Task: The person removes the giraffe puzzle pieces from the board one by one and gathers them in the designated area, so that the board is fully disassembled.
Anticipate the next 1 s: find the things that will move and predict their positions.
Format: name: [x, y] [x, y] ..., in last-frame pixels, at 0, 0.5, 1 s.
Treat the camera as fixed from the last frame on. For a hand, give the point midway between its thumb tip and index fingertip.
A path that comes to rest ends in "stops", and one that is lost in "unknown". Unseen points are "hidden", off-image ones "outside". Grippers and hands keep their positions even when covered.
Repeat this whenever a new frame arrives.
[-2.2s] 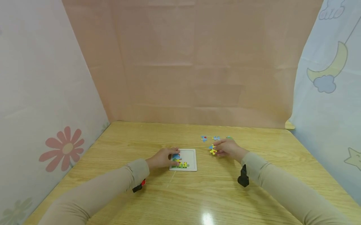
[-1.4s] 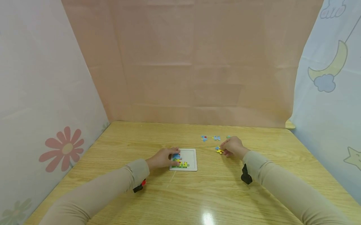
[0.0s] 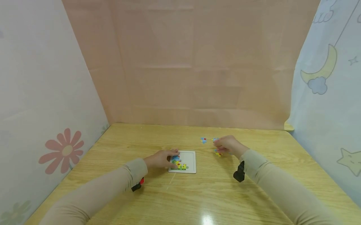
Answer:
right hand: [217, 145] [207, 148] [191, 155]

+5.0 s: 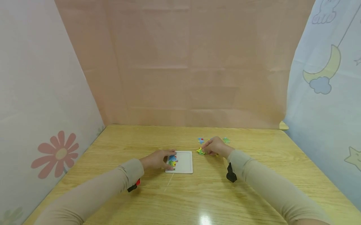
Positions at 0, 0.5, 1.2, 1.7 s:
right hand: [205, 152] [204, 152] [193, 153] [181, 157]

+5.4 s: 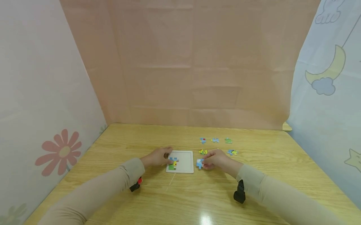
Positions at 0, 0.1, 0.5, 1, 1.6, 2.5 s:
right hand: [205, 163] [207, 164] [210, 168] [210, 168] [210, 161] [191, 153]

